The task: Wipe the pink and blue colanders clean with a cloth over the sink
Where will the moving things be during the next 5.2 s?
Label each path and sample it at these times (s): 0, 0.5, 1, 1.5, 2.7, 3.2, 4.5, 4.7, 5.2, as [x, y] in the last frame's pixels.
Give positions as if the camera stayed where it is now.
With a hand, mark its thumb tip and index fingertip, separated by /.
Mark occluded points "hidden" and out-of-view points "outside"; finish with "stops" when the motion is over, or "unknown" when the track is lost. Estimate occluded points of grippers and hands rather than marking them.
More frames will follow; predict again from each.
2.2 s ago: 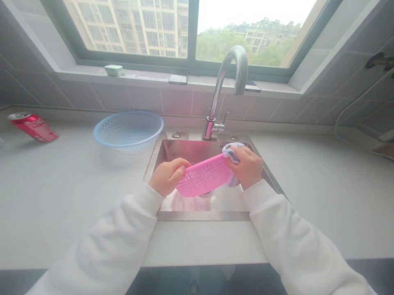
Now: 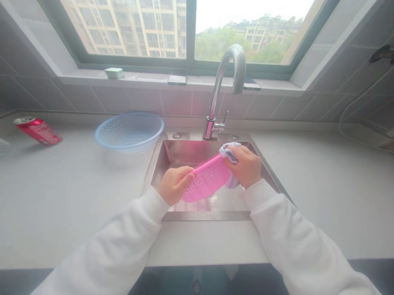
purple and white cloth: [229, 155] [239, 155] [220, 158] [220, 158] [231, 154] [240, 153] [240, 153] [230, 156] [243, 155]
left hand: [192, 172]/[195, 179] [185, 164]/[191, 167] [191, 168]/[185, 181] [192, 166]/[191, 174] [188, 166]/[194, 165] [186, 167]/[182, 178] [191, 173]/[182, 184] [198, 178]/[202, 172] [192, 178]/[196, 182]
right hand: [228, 154]/[226, 148] [236, 151]/[234, 145] [218, 159]/[216, 155] [218, 159]/[218, 155] [228, 155]/[225, 150] [237, 151]/[235, 144] [236, 150]/[235, 143] [227, 155]/[226, 149] [238, 150]/[236, 144]

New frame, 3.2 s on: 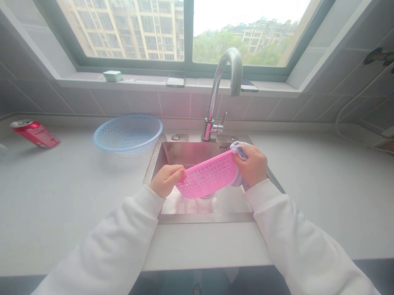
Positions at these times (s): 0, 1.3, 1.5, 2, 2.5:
purple and white cloth: [239, 155] [239, 155] [229, 158] [242, 156] [228, 158]
left hand: [185, 169]/[182, 180] [190, 176]/[181, 186] [197, 180]/[201, 174] [191, 180]/[195, 184] [198, 182]/[199, 187]
right hand: [235, 153]/[233, 145] [235, 152]/[234, 145] [226, 156]/[225, 151] [237, 152]/[235, 146] [225, 158]/[222, 152]

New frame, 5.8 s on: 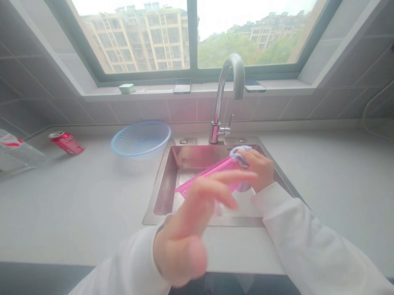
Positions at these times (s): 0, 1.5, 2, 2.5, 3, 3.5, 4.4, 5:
pink plastic colander: [211, 175] [212, 182] [212, 180] [212, 182] [210, 186] [210, 186] [211, 182] [213, 179]
purple and white cloth: [240, 158] [238, 162] [239, 162] [232, 161] [223, 166] [222, 166] [235, 162] [241, 160]
right hand: [235, 158]/[234, 151] [233, 160]/[231, 154] [235, 159]/[232, 152] [230, 161]/[226, 155] [222, 167]/[220, 163] [221, 167]/[219, 164] [232, 160]/[228, 154] [238, 157]/[235, 150]

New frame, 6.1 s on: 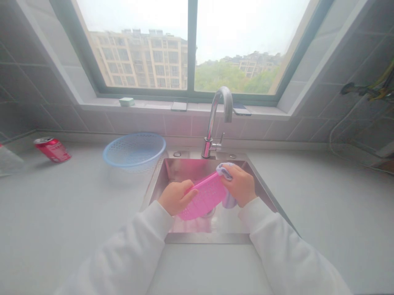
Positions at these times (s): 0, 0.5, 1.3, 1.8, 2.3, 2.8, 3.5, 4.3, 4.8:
pink plastic colander: [203, 197] [198, 202] [202, 199] [203, 197] [199, 201] [200, 194] [201, 192] [201, 184] [197, 186]
purple and white cloth: [226, 175] [215, 179] [224, 177] [231, 183] [216, 184] [227, 178] [233, 178] [236, 184] [233, 189]
left hand: [197, 189]/[189, 196] [193, 190]/[197, 192] [193, 191]/[197, 190] [192, 194]/[192, 196] [194, 187]/[192, 192] [187, 180]/[183, 191] [182, 176]/[172, 190] [179, 177]/[172, 172] [177, 182]/[172, 164]
right hand: [222, 175]/[219, 168] [212, 182]/[210, 177] [220, 178]/[217, 172] [226, 177]/[221, 169] [214, 182]/[209, 176] [224, 175]/[221, 168] [230, 172]/[228, 164] [233, 174]/[230, 166] [227, 178]/[222, 173]

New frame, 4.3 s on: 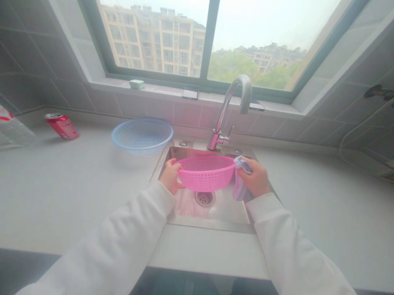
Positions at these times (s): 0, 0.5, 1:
pink plastic colander: [206, 174] [203, 175] [224, 185]
purple and white cloth: [241, 178] [237, 182] [210, 180]
left hand: [185, 165]/[179, 159] [184, 169]/[179, 152] [200, 180]/[204, 161]
right hand: [240, 167]/[237, 159] [233, 171]/[228, 166] [209, 168]/[208, 163]

